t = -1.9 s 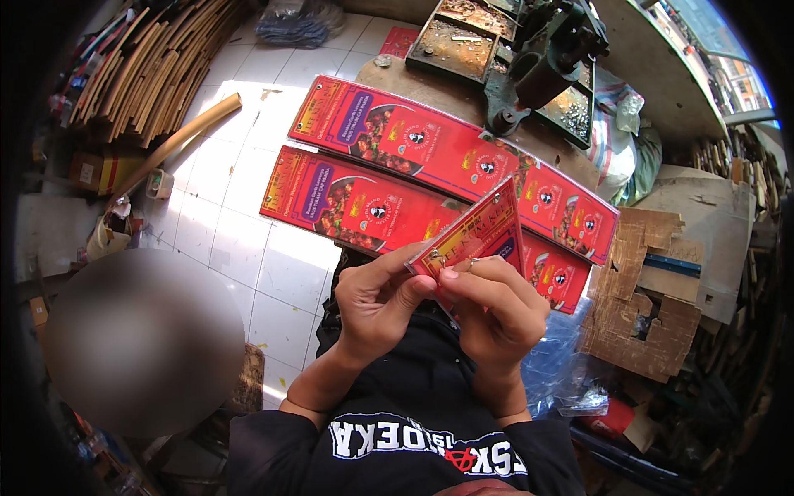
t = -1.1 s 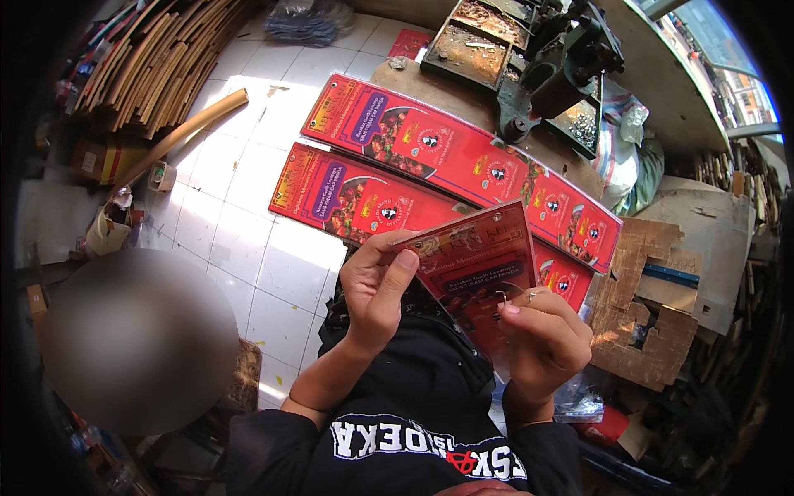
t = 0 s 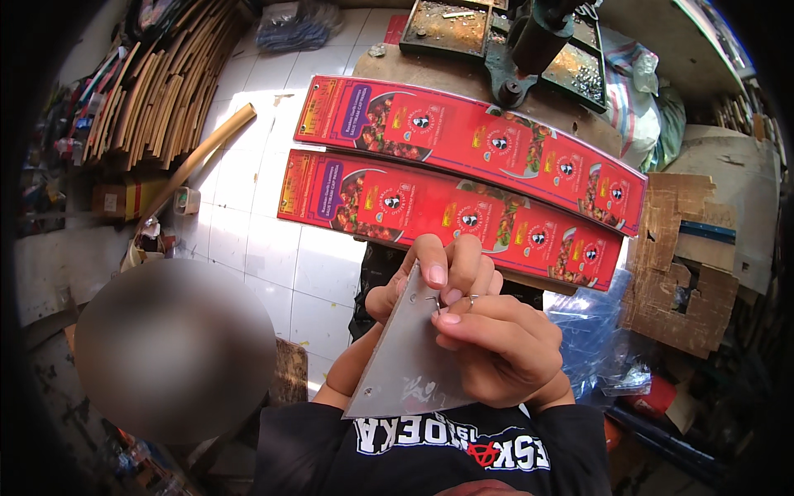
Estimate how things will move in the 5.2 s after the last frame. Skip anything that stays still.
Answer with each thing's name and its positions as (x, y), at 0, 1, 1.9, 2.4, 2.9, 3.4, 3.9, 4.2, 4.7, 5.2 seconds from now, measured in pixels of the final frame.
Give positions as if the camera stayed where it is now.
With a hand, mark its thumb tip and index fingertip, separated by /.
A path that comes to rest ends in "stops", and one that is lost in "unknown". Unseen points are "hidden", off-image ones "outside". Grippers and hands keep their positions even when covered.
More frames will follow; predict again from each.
red printed hanger card with grey back: (416, 353) (421, 339) (430, 355) (434, 357) (427, 348) (501, 336) (541, 318) (522, 331) (456, 351) (457, 349)
small bent metal wire pin: (437, 305) (437, 281) (445, 297) (447, 299) (444, 291) (521, 276) (542, 270) (555, 266) (479, 299) (474, 297)
left hand: (390, 288)/(427, 285) (417, 267)/(434, 226) (438, 302)/(425, 270) (430, 300)/(429, 269) (410, 287)/(418, 259) (496, 296)/(497, 253) (533, 270)/(534, 232) (507, 281)/(508, 231) (442, 298)/(458, 260) (447, 290)/(461, 254)
right hand: (443, 330)/(442, 321) (459, 304)/(446, 295) (456, 315)/(452, 314) (457, 318)/(456, 316) (465, 310)/(451, 307) (517, 296)/(527, 287) (573, 270)/(571, 256) (571, 280)/(567, 271) (478, 322)/(488, 315) (471, 315)/(481, 309)

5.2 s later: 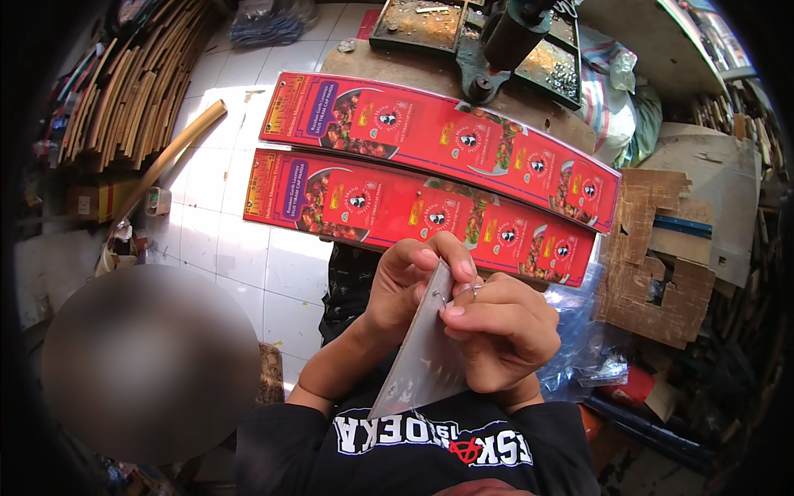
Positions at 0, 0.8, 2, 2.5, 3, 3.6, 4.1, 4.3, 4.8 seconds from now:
red printed hanger card with grey back: (426, 353) (465, 333) (493, 223) stops
small bent metal wire pin: (442, 300) (563, 281) hidden hidden hidden hidden hidden hidden hidden
left hand: (413, 293)/(427, 257) (415, 274)/(430, 214) (429, 254)/(425, 210) (423, 259)/(423, 218) (421, 266)/(423, 224) (411, 247)/(421, 215) stops
right hand: (439, 318)/(448, 314) (557, 282)/(572, 275) (437, 261)/(443, 254) (437, 264)/(436, 259) (440, 270)/(437, 262) (442, 263)/(430, 257) (442, 262)/(435, 255) (438, 266)/(432, 258) (430, 263)/(435, 255)

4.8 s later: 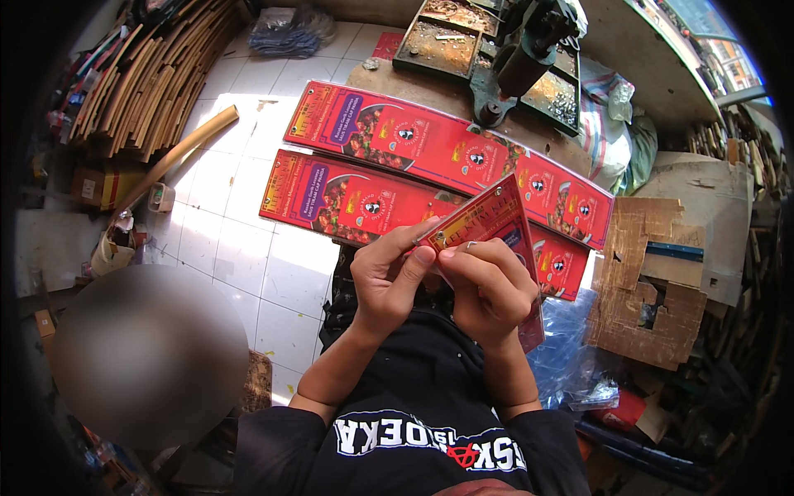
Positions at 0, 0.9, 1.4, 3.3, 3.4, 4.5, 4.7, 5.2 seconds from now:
red printed hanger card with grey back: (499, 228) (502, 230) (502, 229) (446, 286) (445, 287) (443, 281) stops
left hand: (427, 250)/(431, 219) (430, 254)/(430, 224) (428, 254)/(429, 224) (395, 251)/(408, 210) (399, 252)/(407, 210) (406, 228)/(398, 231) (412, 228)/(401, 230) (416, 234)/(408, 203)
right hand: (442, 261)/(449, 252) (446, 261)/(443, 251) (446, 258)/(444, 250) (472, 284)/(489, 240) (473, 284)/(491, 240) (468, 281)/(478, 249) (468, 282)/(476, 249) (465, 282)/(470, 251)

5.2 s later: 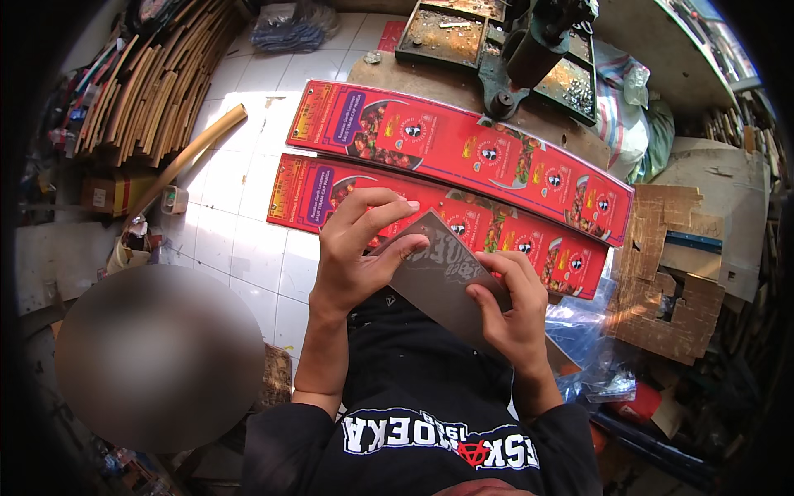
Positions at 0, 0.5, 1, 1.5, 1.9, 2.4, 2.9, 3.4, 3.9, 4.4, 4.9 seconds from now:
red printed hanger card with grey back: (454, 285) (451, 290) (449, 298) (446, 301) (445, 300) (477, 294) (471, 291) (459, 294) (456, 293) (479, 274) (485, 264)
left hand: (424, 239)/(414, 209) (401, 238)/(414, 228) (403, 242)/(411, 228) (398, 251)/(400, 240) (400, 243)/(395, 238) (293, 153)/(287, 152) (339, 198)/(312, 215) (373, 226)/(370, 219) (420, 259)/(424, 248) (450, 228)/(459, 206) (433, 231)/(457, 189)
right hand: (477, 286)/(482, 255) (470, 285)/(474, 258) (466, 292)/(472, 266) (466, 296)/(469, 272) (465, 296)/(469, 268) (502, 290)/(507, 265) (500, 286)/(509, 252) (485, 294)/(495, 256) (483, 291)/(492, 257) (505, 276)/(521, 239) (511, 268)/(536, 230)

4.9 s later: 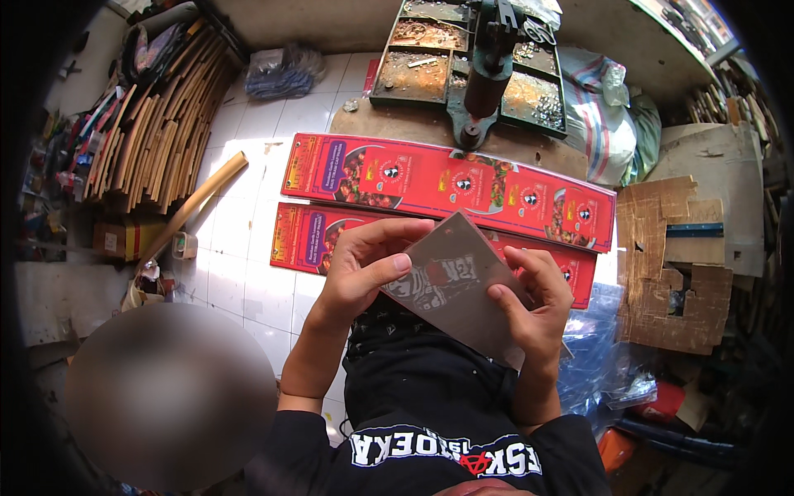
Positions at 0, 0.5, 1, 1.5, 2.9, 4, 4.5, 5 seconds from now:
red printed hanger card with grey back: (462, 288) (461, 294) (450, 306) (450, 305) (459, 306) (453, 293) (436, 318) (446, 362)
left hand: (407, 263)/(427, 223) (410, 275)/(418, 221) (417, 285)/(424, 236) (422, 287)/(428, 237) (425, 287)/(432, 240) (413, 269)/(414, 219) (402, 253)/(392, 254) (392, 327)/(417, 308)
right hand: (491, 289)/(510, 250) (512, 270)/(524, 243) (470, 273)/(469, 261) (469, 267)/(468, 262) (481, 258)/(481, 252) (482, 285)/(490, 277) (463, 300)/(471, 294) (464, 322)/(463, 329)

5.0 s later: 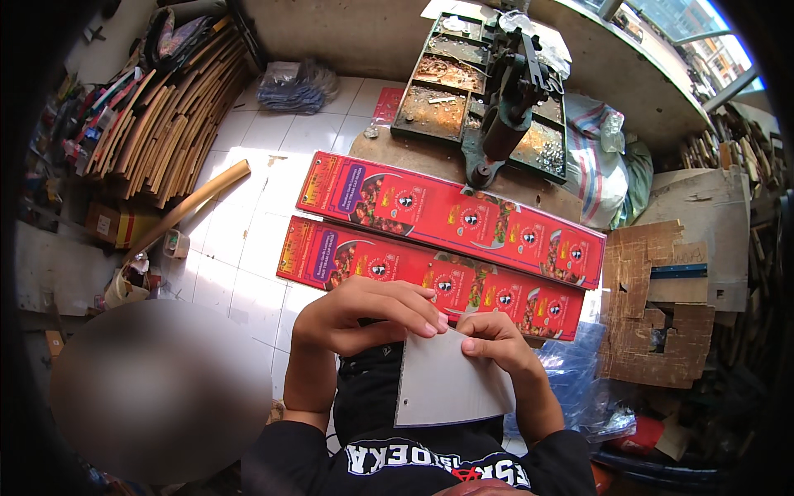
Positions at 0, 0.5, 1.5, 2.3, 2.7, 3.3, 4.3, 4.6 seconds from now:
red printed hanger card with grey back: (449, 378) (457, 383) (466, 296) (452, 295) (455, 271) (461, 260) (466, 267) (465, 266)
small bent metal wire pin: hidden hidden hidden hidden (443, 277) (413, 274) (421, 286) (422, 285)
left hand: (407, 341)/(432, 325) (412, 353)/(414, 345) (392, 261)/(402, 252) (377, 257)/(383, 254) (388, 269)/(389, 253) (396, 285)/(394, 251) (409, 298)/(405, 257) (409, 298)/(405, 257)
right hand: (463, 344)/(461, 351) (460, 329)/(447, 328) (511, 308)/(515, 286) (510, 296)/(512, 277) (453, 302)/(450, 285) (425, 294)/(421, 284) (432, 303)/(427, 296) (433, 301)/(428, 294)

